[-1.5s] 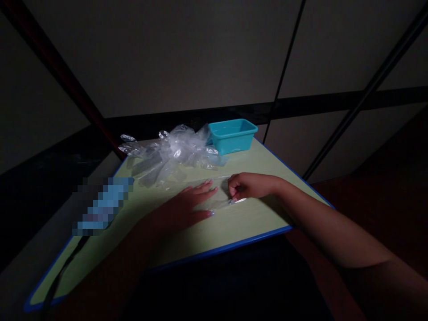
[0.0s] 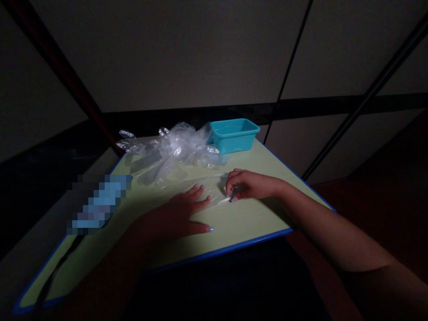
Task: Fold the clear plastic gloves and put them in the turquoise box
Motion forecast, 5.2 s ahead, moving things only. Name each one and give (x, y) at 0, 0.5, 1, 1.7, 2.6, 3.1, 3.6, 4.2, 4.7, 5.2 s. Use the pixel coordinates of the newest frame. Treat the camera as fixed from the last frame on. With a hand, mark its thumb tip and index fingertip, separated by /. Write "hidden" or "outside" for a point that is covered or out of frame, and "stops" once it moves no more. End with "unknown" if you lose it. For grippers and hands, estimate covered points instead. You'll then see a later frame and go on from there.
left hand: (208, 233)/(212, 200) (214, 234)/(220, 213) (213, 236)/(219, 206) (210, 209)/(213, 190) (193, 203)/(204, 193) (192, 199)/(195, 202) (196, 191)/(199, 194) (199, 184)/(198, 184) (199, 186)/(195, 188) (198, 186)/(195, 187)
right hand: (233, 200)/(228, 198) (233, 199)/(229, 198) (233, 204)/(227, 194) (227, 193)/(228, 196) (227, 184)/(231, 188) (227, 182)/(228, 184) (226, 176)/(228, 180) (223, 170)/(225, 174) (221, 172)/(223, 175) (225, 173)/(230, 176)

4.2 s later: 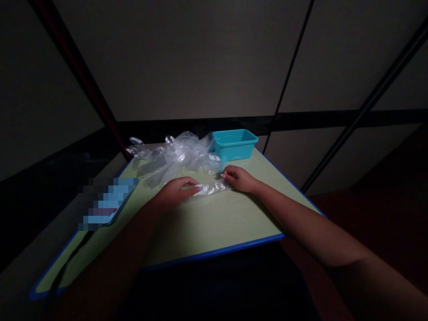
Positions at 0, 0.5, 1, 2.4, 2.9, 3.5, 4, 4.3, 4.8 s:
left hand: (201, 188)/(199, 188) (200, 190)/(196, 192) (199, 190)/(196, 191) (194, 186)/(190, 189) (215, 201)/(214, 184) (220, 208)/(216, 186) (215, 202)/(211, 186) stops
right hand: (223, 176)/(224, 180) (221, 178)/(222, 181) (224, 179)/(230, 182) (227, 179)/(223, 177) (225, 179)/(223, 177) (227, 179)/(223, 177) (225, 178)/(223, 177) (230, 171)/(227, 170) (229, 178)/(232, 173)

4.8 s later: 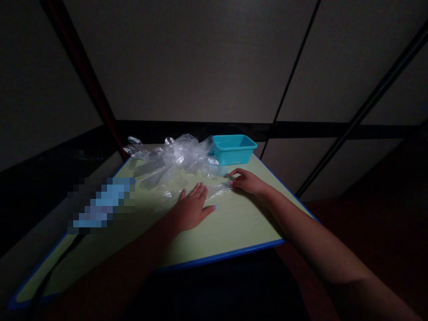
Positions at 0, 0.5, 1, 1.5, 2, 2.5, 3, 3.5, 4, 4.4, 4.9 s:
clear plastic glove: (202, 193) (202, 193) (203, 192) (202, 193) (203, 193) (203, 194) (201, 195) (198, 196) (198, 196) (197, 197) (192, 196)
left hand: (214, 206)/(208, 189) (213, 210)/(218, 195) unknown

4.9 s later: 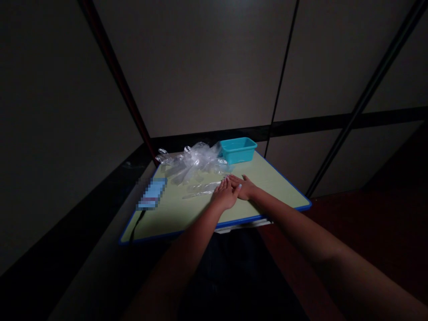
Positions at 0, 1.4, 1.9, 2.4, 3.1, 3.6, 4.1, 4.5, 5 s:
left hand: (240, 186)/(229, 179) (189, 195)/(186, 197) (192, 192)/(189, 189) (249, 187)/(241, 178) (230, 192)/(224, 184) (208, 194)/(202, 186) (207, 192)/(198, 183) (231, 189)/(229, 179) (216, 193)/(211, 182)

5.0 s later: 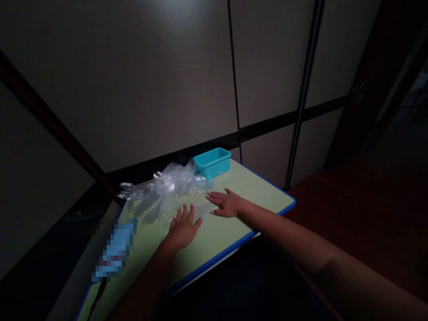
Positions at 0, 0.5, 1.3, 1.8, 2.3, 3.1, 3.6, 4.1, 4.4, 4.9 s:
clear plastic glove: (198, 212) (193, 215) stops
left hand: (201, 218)/(192, 206) (181, 228)/(172, 217) (221, 206)/(212, 195) (207, 215)/(202, 203) (186, 224)/(182, 211) (225, 209)/(214, 197) (212, 213)/(204, 203) (188, 221)/(183, 211) (182, 225)/(174, 214) (220, 212)/(210, 202)

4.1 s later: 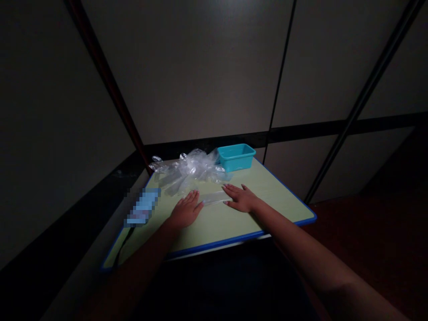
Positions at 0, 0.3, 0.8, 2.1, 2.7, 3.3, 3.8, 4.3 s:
left hand: (202, 203)/(199, 193) (196, 205)/(191, 194) (234, 204)/(225, 193) (210, 201)/(207, 191) (203, 201)/(197, 192) (199, 197)/(194, 189) (199, 198)/(196, 192) (201, 200)/(196, 192)
right hand: (225, 203)/(222, 187) (225, 203)/(222, 187) (226, 203)/(222, 188) (225, 203)/(222, 187) (225, 203)/(223, 187) (212, 199)/(211, 186) (208, 199)/(211, 187) (225, 193)/(226, 183)

